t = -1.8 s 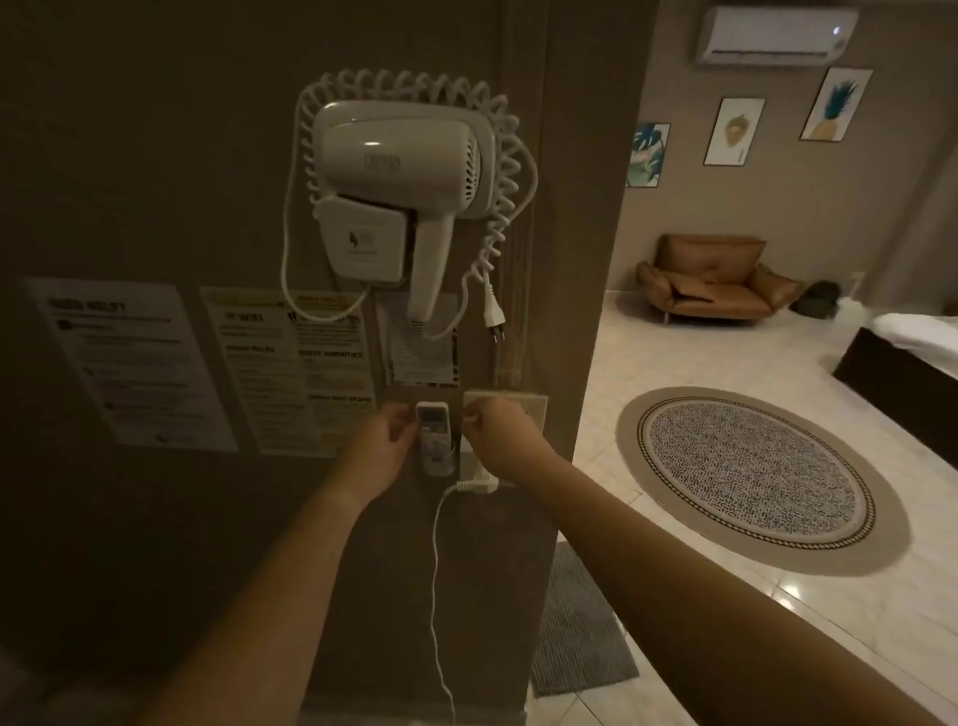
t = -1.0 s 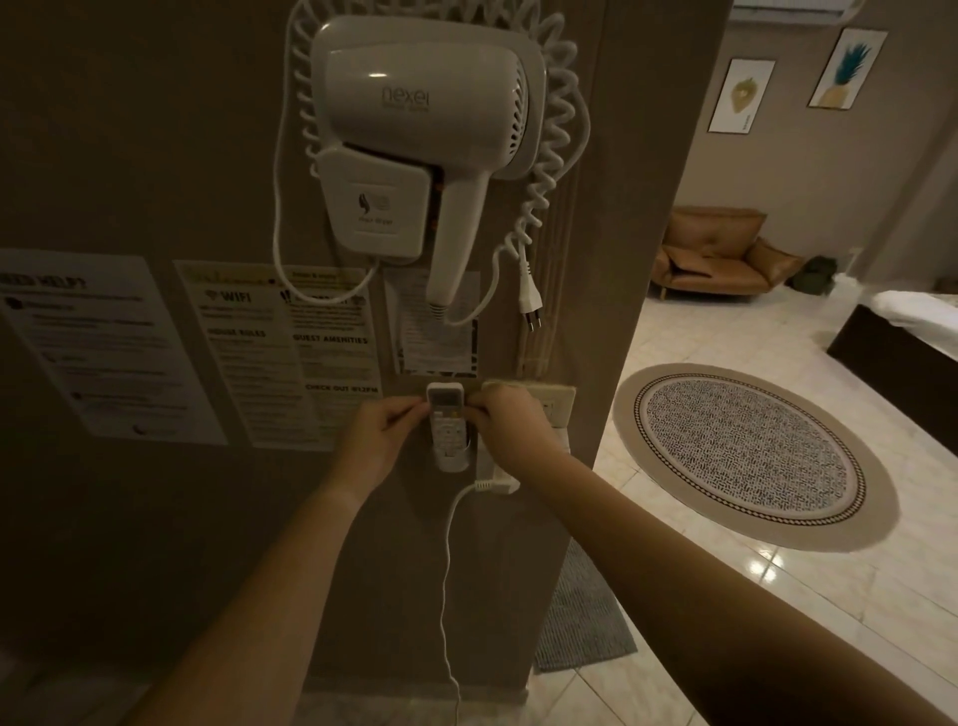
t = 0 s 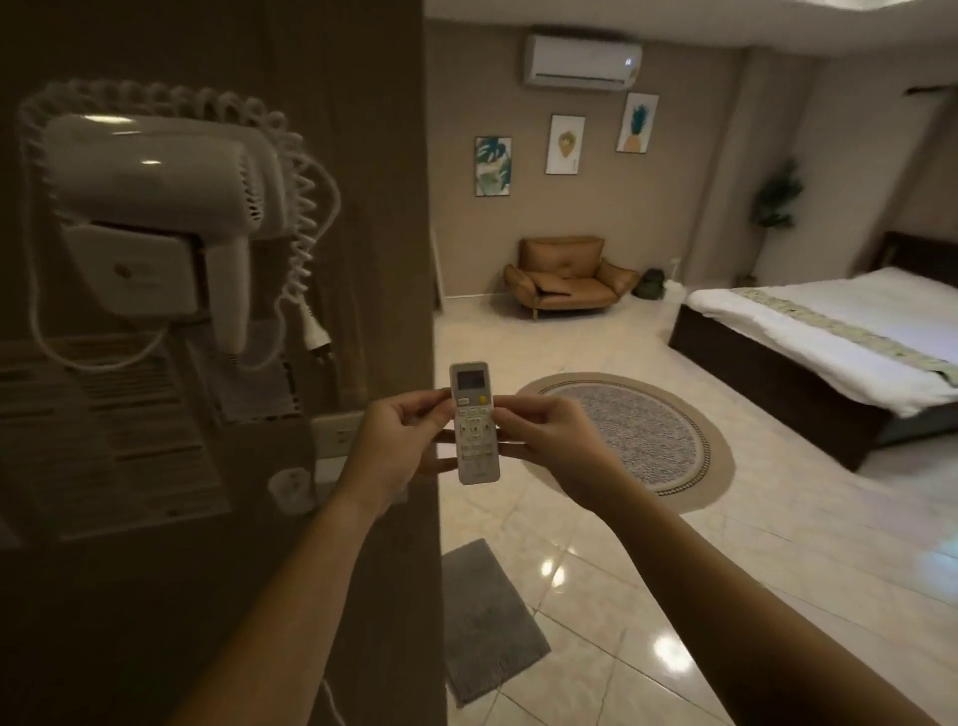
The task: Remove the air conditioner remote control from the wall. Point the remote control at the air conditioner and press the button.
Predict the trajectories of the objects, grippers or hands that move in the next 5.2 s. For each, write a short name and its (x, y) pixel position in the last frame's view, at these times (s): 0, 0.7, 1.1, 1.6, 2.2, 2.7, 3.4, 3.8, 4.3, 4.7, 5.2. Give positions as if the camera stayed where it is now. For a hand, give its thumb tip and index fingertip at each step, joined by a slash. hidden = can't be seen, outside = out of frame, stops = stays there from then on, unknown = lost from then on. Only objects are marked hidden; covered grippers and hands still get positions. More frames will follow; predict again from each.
white air conditioner remote control: (474, 424) (766, 340) (792, 301) (797, 281) (809, 277) (800, 273) (797, 272) (802, 271) (792, 273) (788, 273) (798, 266)
left hand: (453, 406)/(460, 396) (750, 310)/(751, 313) (779, 277)/(767, 291) (790, 251)/(763, 274) (830, 240)/(778, 269) (814, 241)/(775, 266) (783, 247)/(771, 260) (784, 245)/(768, 261) (770, 256)/(765, 265) (772, 254)/(760, 266) (782, 249)/(770, 262)
right hand: (495, 415)/(485, 405) (790, 334)/(763, 332) (816, 296)/(789, 303) (815, 277)/(789, 287) (818, 271)/(797, 281) (814, 271)/(791, 282) (814, 270)/(806, 275) (816, 269)/(808, 268) stops

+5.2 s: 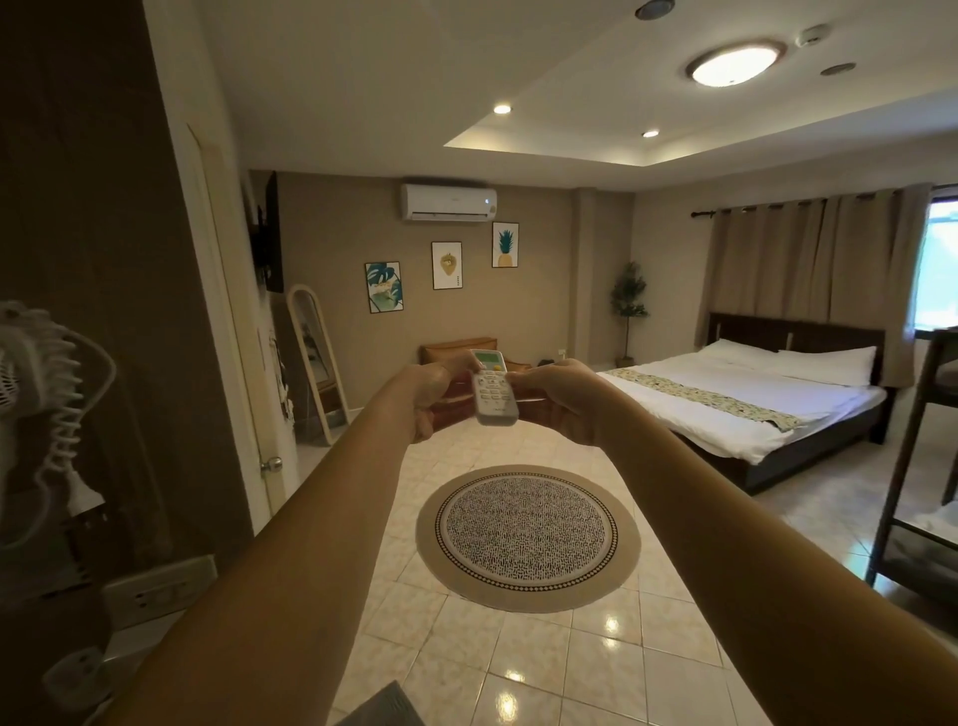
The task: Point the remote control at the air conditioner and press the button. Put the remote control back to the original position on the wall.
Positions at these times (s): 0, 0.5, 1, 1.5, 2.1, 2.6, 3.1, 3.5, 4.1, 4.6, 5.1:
white air conditioner remote control: (494, 386) (494, 386) (499, 377) (497, 377) (491, 378) (488, 382) (488, 382) (490, 380) (470, 402) (417, 446) (262, 505)
left hand: (486, 374)/(485, 383) (486, 377)/(486, 383) (490, 361)/(492, 367) (486, 361)/(488, 364) (481, 362)/(485, 365) (478, 371)/(477, 379) (476, 376)/(477, 379) (481, 371)/(481, 376) (457, 385)/(461, 385) (404, 433)/(406, 419) (240, 495)/(246, 478)
right hand: (506, 384)/(505, 384) (508, 383)/(507, 386) (511, 372)/(507, 378) (510, 372)/(503, 376) (506, 371)/(499, 378) (500, 380)/(495, 385) (499, 378)/(497, 383) (501, 377)/(498, 380) (485, 394)/(478, 396) (435, 436)/(430, 428) (286, 493)/(284, 482)

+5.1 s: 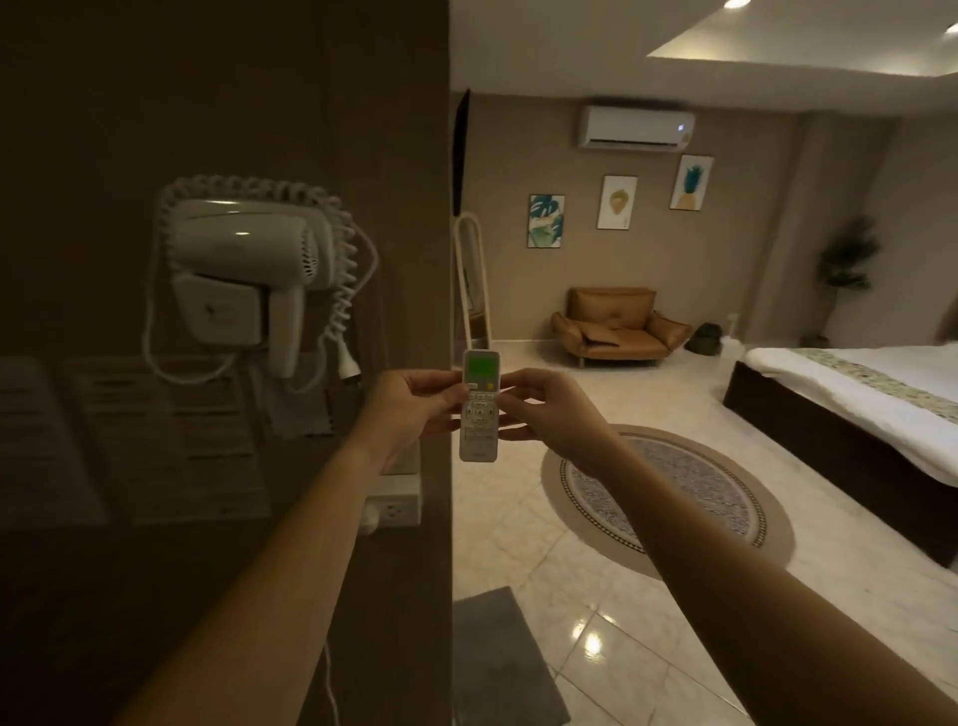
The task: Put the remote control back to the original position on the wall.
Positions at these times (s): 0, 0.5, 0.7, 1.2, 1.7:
white air conditioner remote control: (479, 406) (342, 451) (316, 462) (308, 467) (312, 484)
left hand: (464, 392)/(469, 378) (325, 441)/(329, 425) (297, 457)/(304, 440) (292, 467)/(295, 445) (297, 481)/(300, 464)
right hand: (501, 401)/(497, 390) (359, 447)/(360, 435) (330, 459)/(332, 446) (327, 465)/(322, 454) (333, 472)/(329, 474)

